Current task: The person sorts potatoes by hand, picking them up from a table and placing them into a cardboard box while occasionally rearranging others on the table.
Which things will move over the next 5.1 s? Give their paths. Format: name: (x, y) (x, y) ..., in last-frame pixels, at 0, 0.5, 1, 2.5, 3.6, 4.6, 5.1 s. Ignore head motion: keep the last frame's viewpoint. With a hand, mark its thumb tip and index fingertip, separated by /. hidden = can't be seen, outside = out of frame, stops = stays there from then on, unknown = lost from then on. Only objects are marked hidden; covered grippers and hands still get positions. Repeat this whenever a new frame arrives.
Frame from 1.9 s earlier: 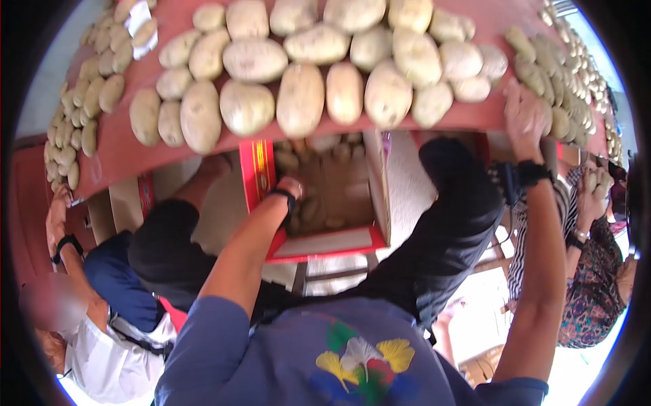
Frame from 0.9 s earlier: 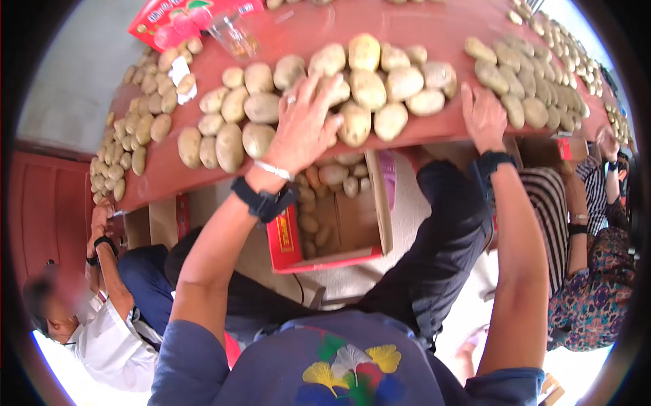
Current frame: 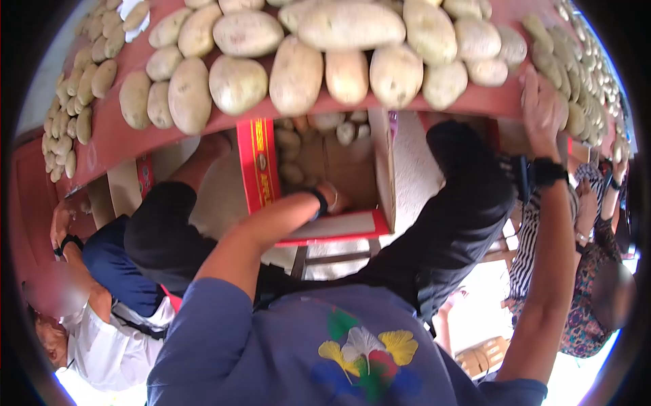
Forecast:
pale oval potato: hidden hidden (392, 149) outside stops
left hand: (336, 215)/(348, 209) (347, 192)/(352, 184) (433, 206)/(431, 159) (299, 169)/(299, 169) outside (298, 179)/(295, 175) (297, 186)/(297, 180)

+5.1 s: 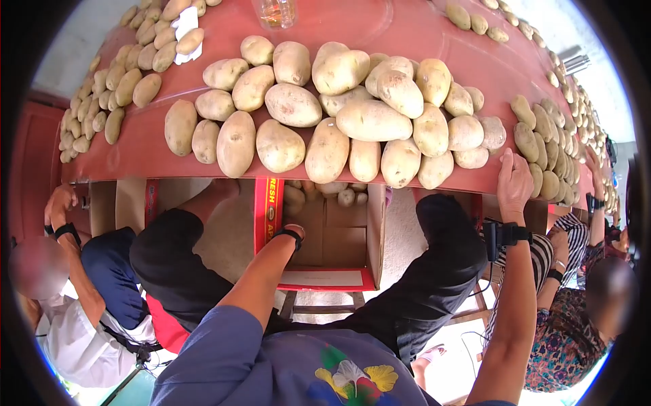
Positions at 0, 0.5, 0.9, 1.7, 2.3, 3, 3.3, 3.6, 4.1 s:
large oblong potato: hidden (360, 255) (318, 131) (315, 117) stops
pinkish beige potato: hidden hidden hidden hidden hidden (342, 246) (278, 68) (292, 65) (294, 65)
left hand: (296, 239)/(296, 234) (361, 276)/(376, 255) (339, 146)/(341, 94) (299, 240)/(300, 237) (300, 249)/(299, 244) (333, 258)/(348, 240) (275, 94)/(267, 53) (285, 77)/(275, 47) (190, 119)/(173, 105)
right hand: (508, 149)/(507, 159) (510, 151)/(509, 159) (506, 148)/(507, 153) (509, 151)/(507, 158) (510, 151)/(506, 160) (510, 146)/(508, 154) (513, 146)/(509, 155) (514, 147)/(510, 154) (512, 135)/(506, 140)

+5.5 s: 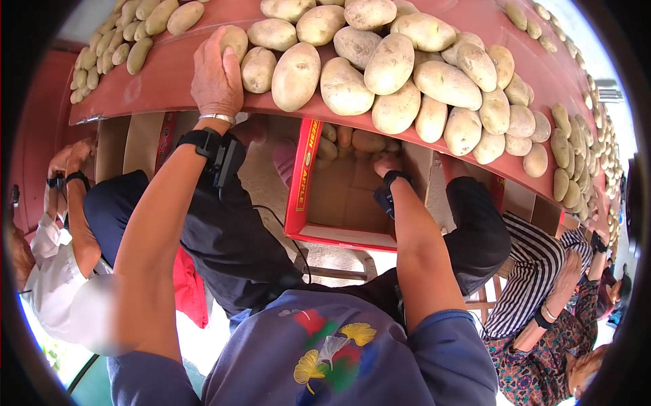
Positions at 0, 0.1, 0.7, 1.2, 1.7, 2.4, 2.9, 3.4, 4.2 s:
small pale potato: hidden hidden hidden (428, 225) (329, 236) (329, 236) hidden hidden hidden
medium tan potato: hidden hidden (327, 175) (483, 168) (383, 181) (390, 170) (390, 170) (390, 170) hidden
left hand: (230, 51)/(224, 29) (230, 51)/(224, 28) (224, 51)/(221, 28) (224, 50)/(217, 31) (222, 52)/(216, 31) (221, 52)/(207, 33) stops
right hand: (373, 159)/(384, 156) (371, 156)/(387, 153) (334, 190)/(342, 179) (506, 200)/(448, 174) (378, 213)/(375, 192) (541, 258)/(528, 263) (563, 153)/(574, 136) (547, 141)/(557, 117) (532, 137)/(542, 123)

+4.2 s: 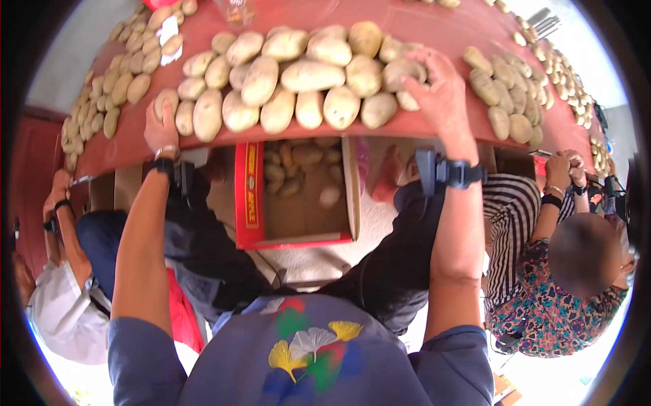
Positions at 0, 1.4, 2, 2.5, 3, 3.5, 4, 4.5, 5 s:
greyish scuffed potato: (404, 73) (319, 199) hidden hidden hidden hidden hidden hidden hidden
small yellowish oblong potato: hidden (438, 76) (438, 76) (438, 76) (438, 74) (468, 66) (309, 193) stops
small round beige potato: (409, 99) (409, 99) (409, 99) (409, 99) (409, 99) (409, 99) (409, 99) (414, 101) (447, 84)
right hand: (404, 76)/(408, 59) (330, 137)/(327, 128) (433, 112)/(451, 88) (442, 100)/(451, 87) (430, 71)/(449, 84) (469, 62)/(461, 62) (420, 99)/(416, 83) (417, 115)/(413, 83) (436, 104)/(432, 67)

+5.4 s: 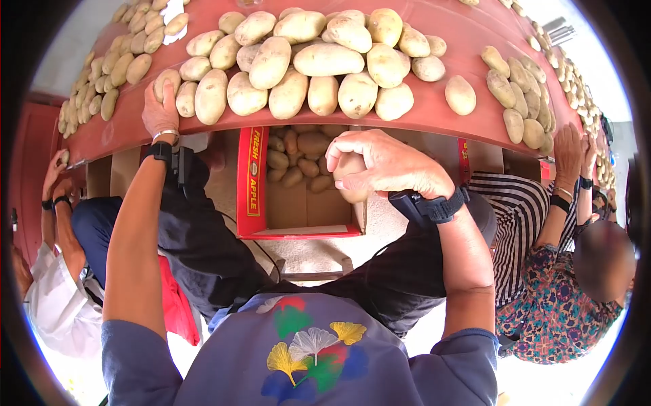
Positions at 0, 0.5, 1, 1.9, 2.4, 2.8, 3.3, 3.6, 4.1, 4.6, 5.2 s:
small round beige potato: (351, 175) (300, 192) (300, 192) (300, 192) (300, 192) hidden hidden hidden hidden hidden hidden
medium cream potato: (394, 101) (394, 99) (415, 102) (413, 96) (405, 88) (397, 86) (403, 115) (320, 180) (319, 191) hidden hidden
oblong cream potato: (384, 65) (384, 65) (384, 65) (391, 127) (384, 127) (354, 95) (354, 95) (354, 95) (354, 95) hidden hidden
plump beige potato: hidden hidden hidden hidden hidden hidden hidden (415, 44) (475, 119) (310, 214) hidden
right hand: (344, 183)/(342, 168) (385, 112)/(411, 78) (408, 118)/(418, 80) (403, 96)/(414, 76) (392, 90)/(407, 70) (386, 80)/(394, 72) (402, 101)/(392, 91) (313, 183)/(309, 170) (500, 100)/(462, 85) (315, 211)/(309, 185) (317, 210)/(318, 198)

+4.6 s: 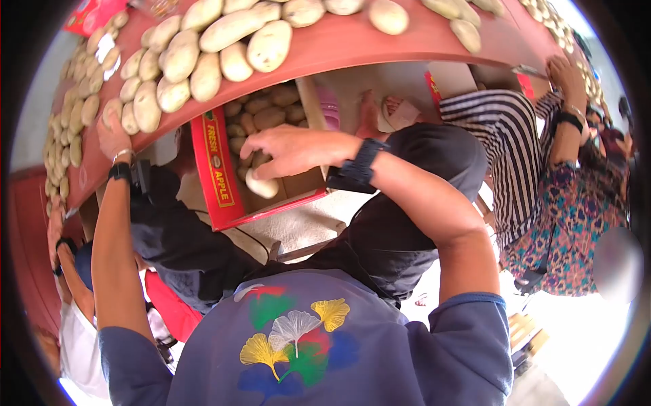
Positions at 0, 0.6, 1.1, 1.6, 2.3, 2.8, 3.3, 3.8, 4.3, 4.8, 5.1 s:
golden yellow potato: outside outside outside outside outside outside outside outside outside (273, 185) (273, 185)
right hand: (257, 177)/(251, 154) (265, 176)/(267, 164) (366, 101)/(370, 104) (376, 123)/(380, 124) (359, 106)/(363, 103) (301, 149)/(294, 135) outside outside (238, 0)/outside (230, 74)/(229, 72) outside

